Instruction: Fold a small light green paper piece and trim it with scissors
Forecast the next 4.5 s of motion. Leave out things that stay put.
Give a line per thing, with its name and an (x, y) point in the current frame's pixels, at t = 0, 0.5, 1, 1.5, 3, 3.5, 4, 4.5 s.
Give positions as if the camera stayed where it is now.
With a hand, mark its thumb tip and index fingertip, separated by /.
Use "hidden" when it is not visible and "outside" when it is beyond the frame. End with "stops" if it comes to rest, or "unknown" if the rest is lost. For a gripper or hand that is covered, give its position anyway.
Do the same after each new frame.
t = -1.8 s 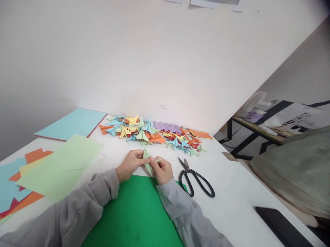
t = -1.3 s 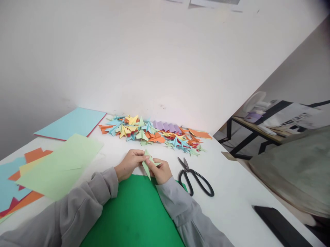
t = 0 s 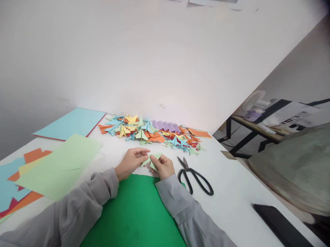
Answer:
left hand: (151, 157)/(151, 151) (148, 153)/(150, 151) (148, 160)/(156, 158) (152, 161)/(155, 162) (151, 157)/(146, 156) (150, 157)/(145, 155) (150, 157)/(145, 156) (149, 154)/(147, 151)

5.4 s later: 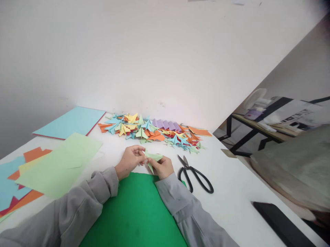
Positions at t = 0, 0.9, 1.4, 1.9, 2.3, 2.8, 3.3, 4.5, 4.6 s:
left hand: (149, 157)/(145, 151) (150, 158)/(148, 150) (150, 160)/(152, 152) (149, 159)/(153, 152) (151, 157)/(150, 152) stops

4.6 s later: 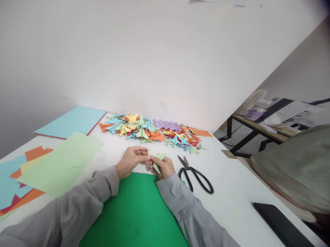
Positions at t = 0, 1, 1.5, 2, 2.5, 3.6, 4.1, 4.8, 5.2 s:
small folded light green paper: (157, 161) (154, 160) (154, 160) (155, 161) (154, 160) (154, 160) (149, 149) (148, 151) (148, 152)
left hand: (151, 158)/(149, 151) (150, 156)/(150, 153) (151, 156)/(150, 155) (150, 156)/(152, 152) (147, 151)/(149, 154) (151, 155)/(148, 152) (148, 153)/(144, 151) (151, 154)/(144, 152) (150, 156)/(146, 149)
right hand: (151, 155)/(151, 162) (150, 158)/(149, 163) (149, 159)/(149, 161) (151, 160)/(150, 162) (149, 161)/(149, 162) (151, 154)/(150, 157) (149, 156)/(151, 157) (147, 158)/(148, 161) (147, 160)/(148, 163)

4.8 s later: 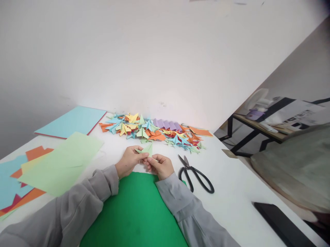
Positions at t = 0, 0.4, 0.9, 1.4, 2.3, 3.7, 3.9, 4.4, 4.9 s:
small folded light green paper: (148, 150) (148, 152) (149, 148) (147, 149) (143, 145) (145, 146) stops
left hand: (151, 154)/(145, 152) (150, 156)/(147, 149) (149, 152)/(146, 143) (148, 150)/(143, 149) (145, 148)/(141, 146) (149, 155)/(146, 150) stops
right hand: (147, 158)/(148, 161) (147, 160)/(149, 163) (150, 156)/(151, 158) (156, 151)/(153, 153) (146, 159)/(140, 154) (152, 151)/(152, 147) stops

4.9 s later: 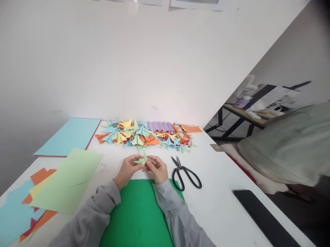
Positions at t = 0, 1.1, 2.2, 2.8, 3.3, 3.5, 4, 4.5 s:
right hand: (147, 161)/(148, 157) (148, 160)/(147, 158) (146, 163)/(146, 160) (147, 164)/(145, 159) (147, 165)/(142, 162) (148, 164)/(144, 163) (148, 163)/(146, 160) (148, 164)/(143, 161)

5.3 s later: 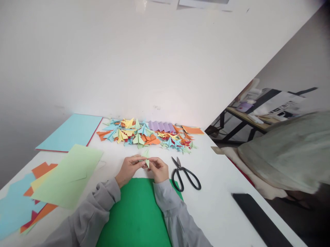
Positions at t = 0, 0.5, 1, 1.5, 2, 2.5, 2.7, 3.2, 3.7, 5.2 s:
left hand: (146, 163)/(148, 159) (146, 162)/(138, 145) (145, 163)/(141, 149) (145, 162)/(146, 162) (145, 161)/(145, 163) (146, 162)/(146, 166) (146, 162)/(146, 166) (146, 162)/(146, 167) (146, 165)/(145, 164) (146, 165)/(146, 159)
right hand: (148, 161)/(148, 160) (146, 162)/(148, 160) (145, 163)/(147, 164) (147, 163)/(148, 166) (146, 165)/(148, 163) (147, 165)/(148, 166) (147, 164)/(147, 167) (148, 164)/(147, 167) (148, 165)/(146, 165) (149, 163)/(149, 162)

